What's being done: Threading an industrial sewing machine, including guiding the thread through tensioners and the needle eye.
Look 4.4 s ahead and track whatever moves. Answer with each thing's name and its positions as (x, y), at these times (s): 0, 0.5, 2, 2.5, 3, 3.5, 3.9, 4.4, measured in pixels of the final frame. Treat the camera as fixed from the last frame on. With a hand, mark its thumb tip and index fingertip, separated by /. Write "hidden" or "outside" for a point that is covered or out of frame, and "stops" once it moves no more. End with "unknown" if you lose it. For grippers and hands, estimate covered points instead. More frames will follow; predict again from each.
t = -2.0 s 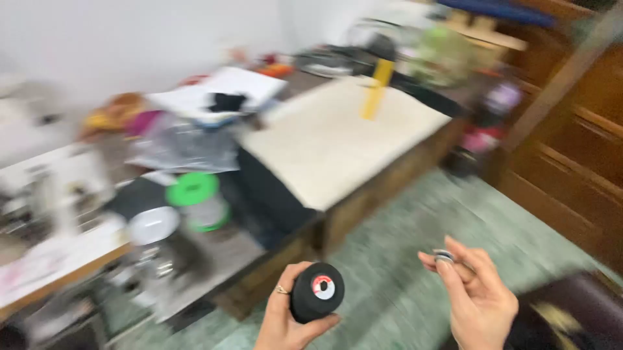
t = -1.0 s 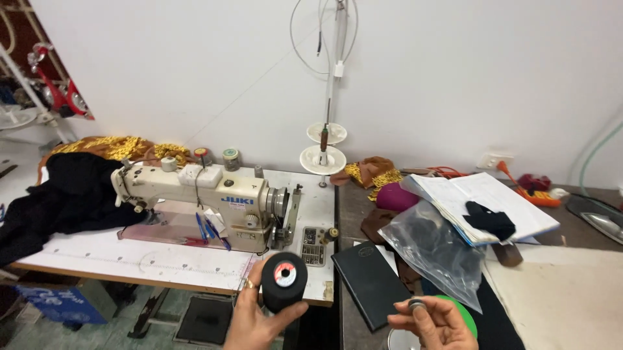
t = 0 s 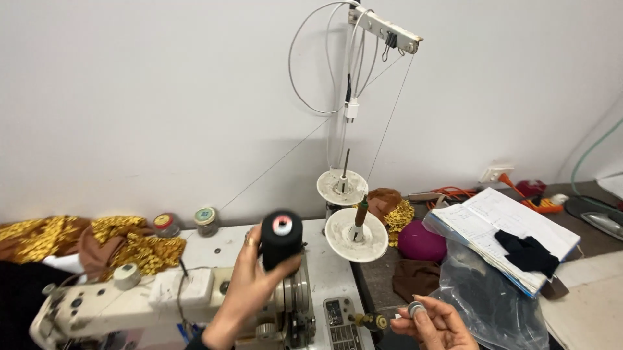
black thread spool: (281, 240) (344, 120) (348, 176) stops
small metal bobbin: (417, 309) hidden (311, 311) hidden hidden hidden outside outside
left hand: (302, 257)/(281, 219) (363, 129)/(344, 106) (304, 317)/(300, 309) outside outside outside outside outside

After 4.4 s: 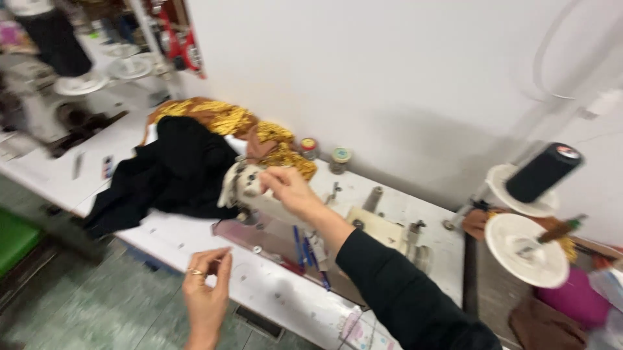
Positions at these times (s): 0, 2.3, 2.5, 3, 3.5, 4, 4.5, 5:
thin brown thread spool with green core: (559, 230) (596, 205) (601, 187) (463, 270) (464, 288) (456, 294) (502, 303) (446, 313)
left hand: (228, 257)/(229, 249) (274, 205)/(278, 194) (396, 229)/(400, 225) (474, 275)/(473, 261) (475, 303)/(474, 293) (464, 302)/(465, 284) (432, 275)/(413, 232) (433, 299)/(440, 297)
right hand: (260, 174)/(264, 192) (606, 209)/(611, 197) (618, 205)/outside (474, 282)/(501, 248) (529, 301)/(540, 294) outside/(543, 322) (548, 340)/(542, 327) outside/(527, 345)

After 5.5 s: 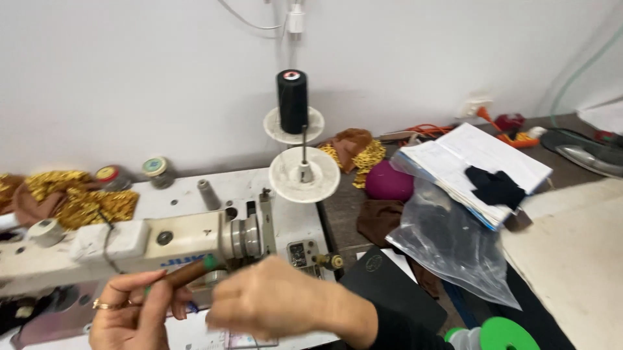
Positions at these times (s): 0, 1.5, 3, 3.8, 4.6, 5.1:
thin brown thread spool with green core: (185, 275) outside outside outside outside (97, 347)
left hand: (164, 283)/(163, 277) outside outside outside outside outside
right hand: (217, 321)/(215, 315) (136, 342)/outside (118, 338)/(130, 336) (126, 320)/(140, 332) outside outside

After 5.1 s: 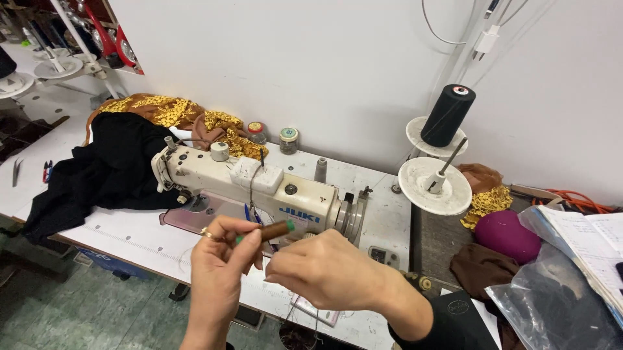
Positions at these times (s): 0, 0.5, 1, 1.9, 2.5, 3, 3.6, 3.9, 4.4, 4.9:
thin brown thread spool with green core: (270, 231) (294, 262) (283, 253) (274, 232) (304, 262) (292, 240) (348, 231) (378, 182) (421, 169) (417, 173)
left hand: (258, 238)/(257, 236) (279, 255)/(277, 254) (264, 253)/(263, 248) (261, 238)/(257, 237) (285, 252)/(281, 251) (286, 239)/(283, 234) (342, 219)/(337, 214) (385, 180)/(379, 177) (426, 158)/(425, 152) (423, 161)/(422, 154)
right hand: (279, 262)/(285, 271) (294, 235)/(300, 243) (305, 231)/(306, 238) (284, 260)/(295, 263) (301, 231)/(307, 234) (313, 235)/(310, 240) (382, 195)/(385, 202) (406, 202)/(410, 207) (466, 147)/(455, 149) (439, 153)/(431, 162)

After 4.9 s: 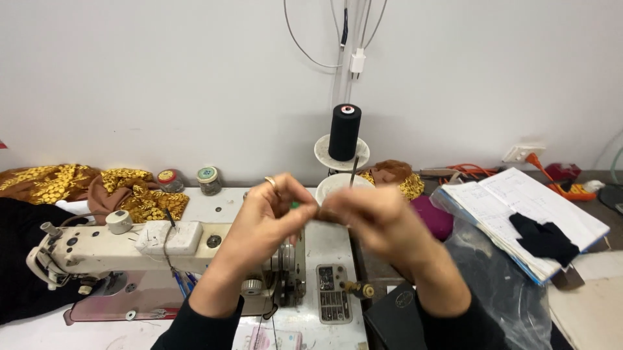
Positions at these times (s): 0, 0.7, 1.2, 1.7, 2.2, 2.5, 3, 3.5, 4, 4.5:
thin brown thread spool with green core: (323, 214) (295, 263) (297, 231) (343, 153) (354, 176) stops
left hand: (317, 214)/(316, 205) (269, 240)/(265, 238) (277, 225)/(271, 225) (341, 145)/(340, 141) (369, 169)/(367, 166) (336, 116)/(332, 115) (336, 138)/(330, 132) (333, 136)/(329, 137) (330, 133)/(329, 130) (336, 136)/(331, 135)
right hand: (325, 207)/(322, 217) (297, 225)/(294, 228) (272, 277)/(279, 283) (392, 164)/(380, 170) (429, 115)/(421, 126) (406, 112)/(401, 123) (399, 116)/(395, 128) (397, 118)/(397, 132) (394, 117)/(392, 130) (389, 120)/(392, 135)

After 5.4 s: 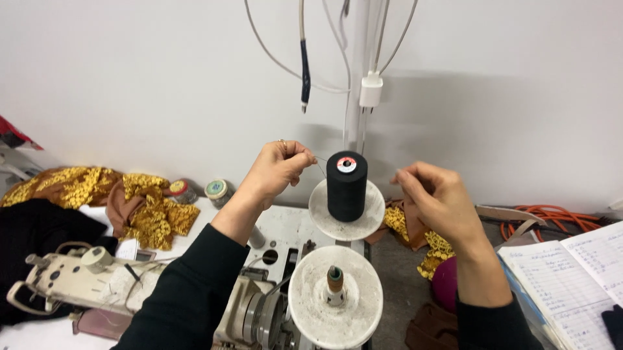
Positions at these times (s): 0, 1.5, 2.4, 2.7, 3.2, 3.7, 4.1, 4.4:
left hand: (312, 160)/(314, 163) (358, 4)/(362, 6) outside outside/(360, 1) outside outside outside outside
right hand: (399, 172)/(394, 190) outside outside outside outside outside outside outside

